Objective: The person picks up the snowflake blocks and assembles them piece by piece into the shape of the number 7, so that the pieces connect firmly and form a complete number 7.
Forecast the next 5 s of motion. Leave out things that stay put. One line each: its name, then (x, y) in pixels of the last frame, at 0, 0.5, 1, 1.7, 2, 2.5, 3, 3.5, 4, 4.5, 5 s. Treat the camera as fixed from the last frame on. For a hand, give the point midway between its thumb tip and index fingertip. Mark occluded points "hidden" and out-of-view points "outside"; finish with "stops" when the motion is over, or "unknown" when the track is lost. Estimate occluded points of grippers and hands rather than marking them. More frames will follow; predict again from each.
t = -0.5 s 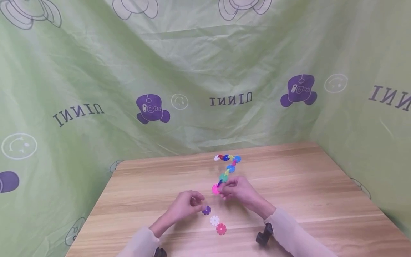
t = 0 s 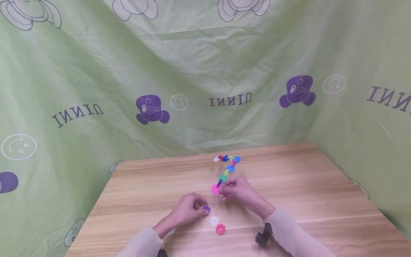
purple snowflake block: (206, 210) (206, 210) (207, 208) (211, 196) (211, 193) stops
left hand: (208, 211) (208, 214) (208, 212) (211, 199) (211, 197) (212, 198) (214, 196) (216, 197) (216, 196) (212, 207) (215, 223)

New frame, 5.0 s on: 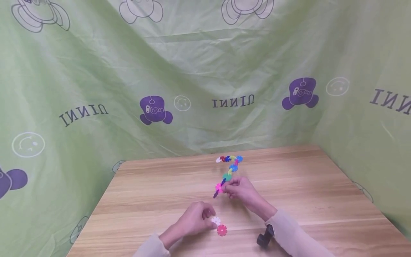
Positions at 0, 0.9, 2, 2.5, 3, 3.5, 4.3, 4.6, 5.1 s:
white snowflake block: (216, 221) (214, 221) (211, 202) (212, 201) (212, 202) (211, 199) (212, 194) (215, 195) (216, 196)
left hand: (216, 224) (215, 224) (211, 202) (211, 201) (211, 201) (212, 198) (212, 194) (213, 195) (214, 197)
right hand: (223, 189) (223, 190) (223, 189) (223, 189) (222, 192) (222, 190) (217, 196) stops

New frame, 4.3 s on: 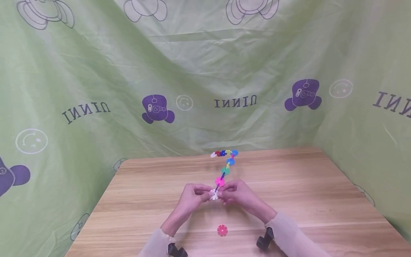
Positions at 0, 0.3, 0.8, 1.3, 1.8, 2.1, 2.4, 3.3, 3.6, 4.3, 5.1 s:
multicolored snowflake block chain: (231, 163) (230, 164) (230, 164) (233, 163) (234, 163) (233, 163) (234, 163) (236, 162) (236, 162) (237, 163) (239, 164)
red snowflake block: (222, 230) (222, 230) (222, 230) (222, 230) (222, 230) (222, 230) (221, 232) (220, 213) (214, 199) (215, 194) (215, 194)
left hand: (213, 193) (214, 195) (215, 196) (220, 219) (225, 233) (223, 234) (223, 236) (223, 220) (216, 204) (216, 198) (217, 198)

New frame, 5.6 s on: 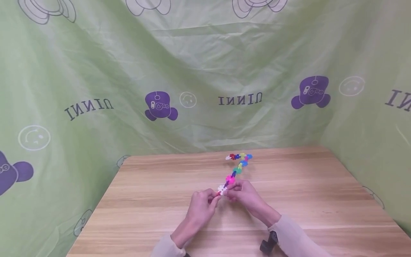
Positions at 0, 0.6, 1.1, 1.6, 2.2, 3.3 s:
multicolored snowflake block chain: (243, 163) (230, 162) (224, 165) (223, 169) (220, 176) (220, 181)
purple snowflake block: (226, 185) (223, 189) (221, 193) (222, 198) (221, 205) (221, 209)
white snowflake block: (222, 189) (220, 195) (220, 199) (221, 205) (221, 211) (222, 215)
red snowflake block: (218, 193) (218, 202) (219, 207) (221, 213) (221, 220) (222, 223)
left hand: (220, 199) (212, 191) (194, 177) (195, 172) stops
right hand: (226, 194) (223, 197) (223, 202) (224, 207) (224, 213) (224, 217)

